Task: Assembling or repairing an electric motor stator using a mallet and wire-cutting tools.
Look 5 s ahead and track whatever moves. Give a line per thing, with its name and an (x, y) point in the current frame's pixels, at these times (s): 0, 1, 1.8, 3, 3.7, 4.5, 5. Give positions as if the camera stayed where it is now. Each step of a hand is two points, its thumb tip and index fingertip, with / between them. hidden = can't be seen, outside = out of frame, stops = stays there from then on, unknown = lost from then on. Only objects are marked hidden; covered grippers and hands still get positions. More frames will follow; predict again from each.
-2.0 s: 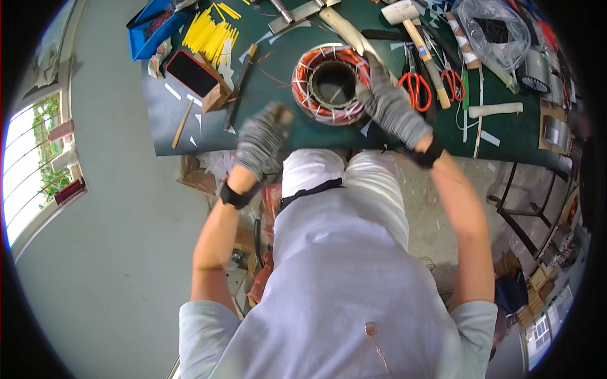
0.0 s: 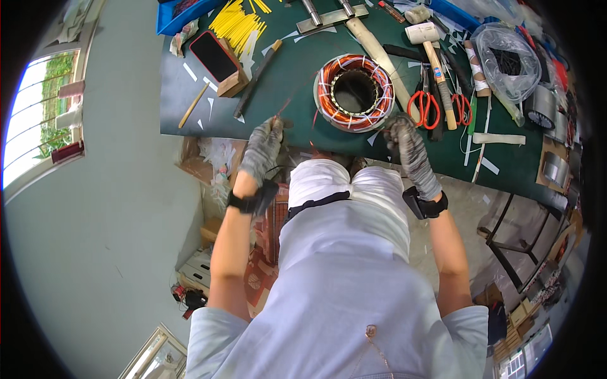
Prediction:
twisted copper wire ends: hidden hidden hidden (369, 40) (367, 46) (363, 54) (358, 55)
left hand: (291, 126)/(295, 126) (312, 84)/(320, 77) (304, 47)/(310, 50) (370, 55)/(376, 55) (315, 66)/(323, 64) (355, 46)/(376, 47) (345, 49)/(367, 53)
right hand: (396, 129)/(387, 131) (392, 62)/(386, 58) (391, 43)/(388, 58) (349, 74)/(367, 80) (363, 86)/(363, 79) (361, 87)/(362, 78) (359, 80)/(360, 75)

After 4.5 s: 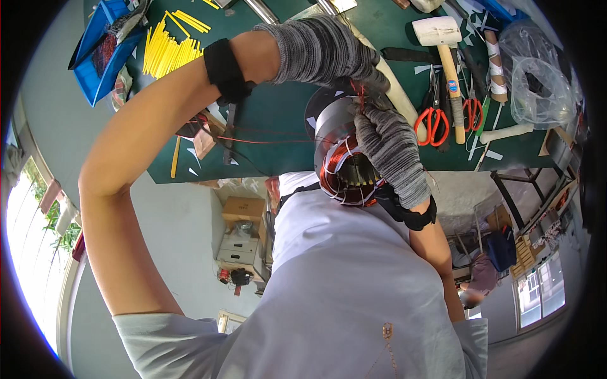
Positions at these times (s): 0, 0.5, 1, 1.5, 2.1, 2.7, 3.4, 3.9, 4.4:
large red-handled scissors: (432, 120) (432, 120) (432, 120) (428, 113) (441, 103) (432, 93) (449, 105) (475, 117) (399, 49)
twisted copper wire ends: (360, 88) (353, 88) (356, 86) (361, 81) (374, 77) (381, 76) (364, 17) hidden hidden
left hand: (346, 74)/(378, 74) (334, 80)/(364, 80) (341, 82)/(369, 80) (361, 81)/(368, 71) (353, 77)/(363, 68) (349, 75)/(361, 69) (328, 8)/(343, 2) (102, 60)/(94, 55) (135, 176)/(139, 154)
right hand: (361, 127)/(360, 112) (358, 122)/(358, 111) (361, 126)/(362, 111) (425, 126)/(436, 100) (427, 115)/(420, 90) (420, 109)/(410, 83) (437, 99)/(428, 79) (462, 105)/(457, 92) (482, 103)/(485, 80)

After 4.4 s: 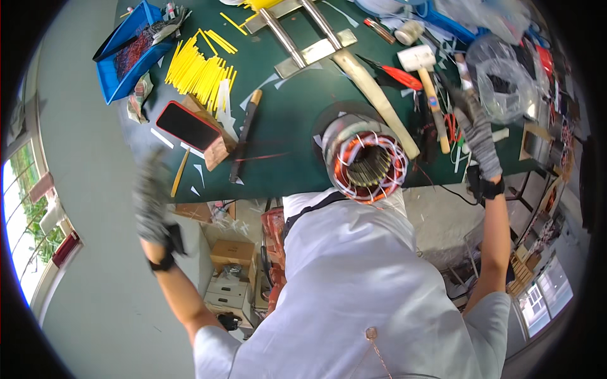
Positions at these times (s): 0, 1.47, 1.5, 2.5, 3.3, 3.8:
left hand: (150, 167)/(156, 149) (288, 229)/(295, 221) (286, 222)/(291, 214) (311, 225)/(312, 214) (320, 238)/(318, 224) (316, 158)/(317, 149)
right hand: (459, 112)/(459, 93) (418, 203)/(413, 199) (416, 202)/(411, 198) (423, 164)/(418, 156) (439, 177)/(434, 167) (420, 210)/(415, 206)

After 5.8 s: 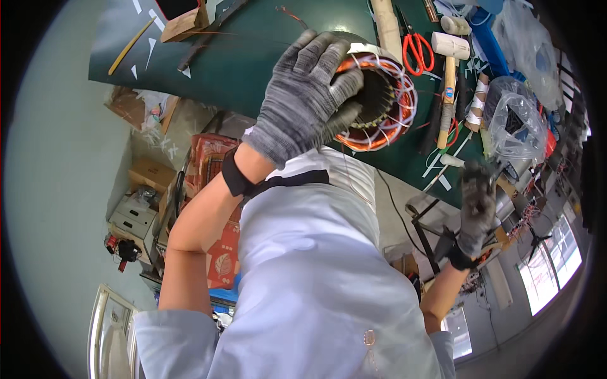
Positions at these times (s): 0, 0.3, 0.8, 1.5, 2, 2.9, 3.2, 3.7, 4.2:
motor stator with copper windings: (368, 98) (357, 92) (367, 96) (354, 91) (369, 97) (363, 95) (360, 94) (361, 95) (365, 93)
dark-handled metal snips: hidden (422, 159) (419, 146) (414, 140) (418, 153) (425, 141) (451, 161) (428, 142) hidden
left hand: (352, 118)/(363, 86) (351, 114)/(366, 83) (368, 119)/(388, 95) (360, 112)/(380, 87) (368, 110)/(386, 87) (369, 101)/(389, 80) (362, 97)/(381, 75) (373, 161)/(374, 137) (384, 143)/(391, 127)
right hand: (479, 190)/(480, 165) (433, 183)/(436, 165) (443, 162)/(441, 141) (440, 158)/(439, 133) (465, 165)/(472, 155) (445, 146)/(443, 136) (468, 188)/(468, 190) (425, 151)/(431, 140) (388, 138)/(395, 114)

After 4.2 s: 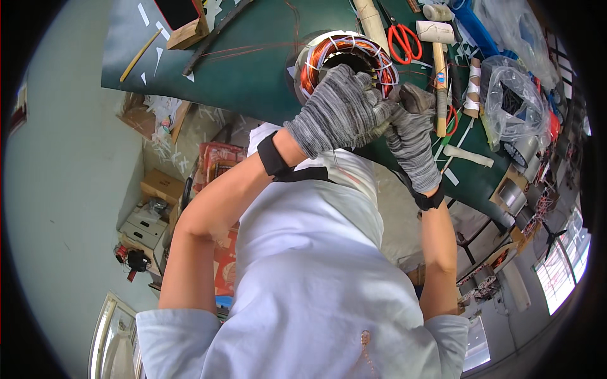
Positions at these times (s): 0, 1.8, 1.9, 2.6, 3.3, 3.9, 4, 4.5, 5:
dark-handled metal snips: hidden hidden hidden (412, 105) (440, 165) (421, 158) (424, 158) (418, 146) (417, 150)
left hand: (374, 125)/(379, 108) (347, 163)/(364, 150) (351, 152)/(369, 136) (344, 144)/(343, 121) (362, 182)/(372, 176) (397, 183)/(419, 173) (398, 184)/(421, 172) (405, 183)/(419, 178) (402, 193)/(421, 180)
right hand: (377, 120)/(382, 96) (385, 118)/(397, 109) (385, 127)/(400, 121) (384, 145)/(381, 147) (448, 189)/(441, 170) (439, 220)/(434, 195) (439, 216)/(435, 197) (443, 198)/(433, 179) (429, 188)/(425, 174)

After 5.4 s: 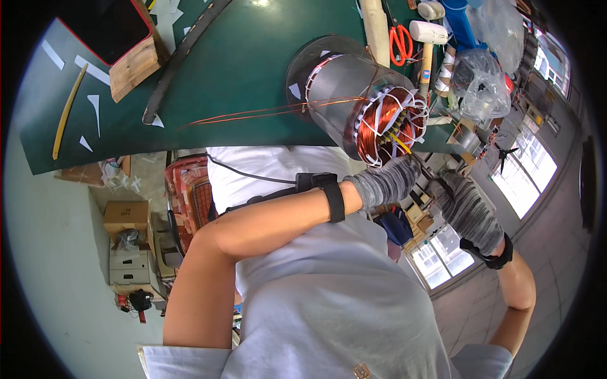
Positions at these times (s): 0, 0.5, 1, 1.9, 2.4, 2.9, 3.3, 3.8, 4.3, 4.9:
dark-handled metal snips: (435, 179) (437, 181) (432, 177) (421, 170) (425, 165) (428, 160) (426, 156) (412, 145) (429, 166) (422, 162)
left hand: (402, 185)/(411, 174) (405, 186)/(415, 173) (409, 189)/(420, 176) (398, 185)/(407, 174) (401, 179)/(407, 171) (396, 170)/(408, 158) (396, 171)/(400, 162) (400, 170)/(406, 160) (388, 161)/(395, 151) (403, 175)/(404, 169)

